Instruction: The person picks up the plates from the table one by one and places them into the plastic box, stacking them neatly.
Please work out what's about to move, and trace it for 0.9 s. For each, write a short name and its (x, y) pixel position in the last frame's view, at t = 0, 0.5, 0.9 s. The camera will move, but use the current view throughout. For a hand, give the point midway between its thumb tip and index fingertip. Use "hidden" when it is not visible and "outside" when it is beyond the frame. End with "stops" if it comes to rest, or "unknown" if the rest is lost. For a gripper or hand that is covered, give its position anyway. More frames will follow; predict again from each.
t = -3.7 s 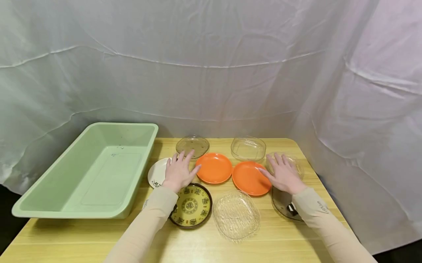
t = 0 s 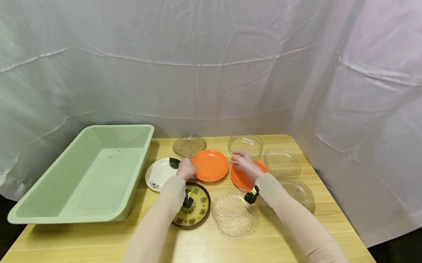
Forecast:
orange plate: (210, 165) (216, 163) (218, 160)
left hand: (198, 165) (204, 162) (206, 159)

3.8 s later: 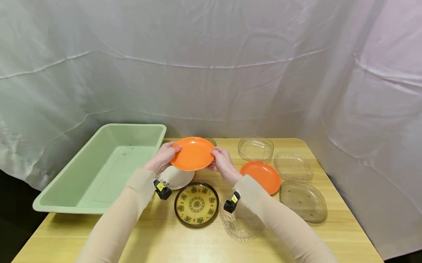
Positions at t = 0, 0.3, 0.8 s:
orange plate: (193, 153) (188, 149) (175, 141)
left hand: (184, 146) (179, 142) (165, 136)
right hand: (210, 150) (211, 148) (219, 150)

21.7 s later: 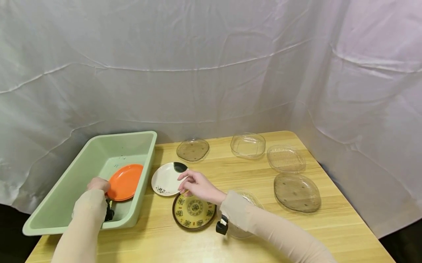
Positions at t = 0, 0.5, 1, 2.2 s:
right hand: (182, 183) (184, 183) (191, 179) (219, 167)

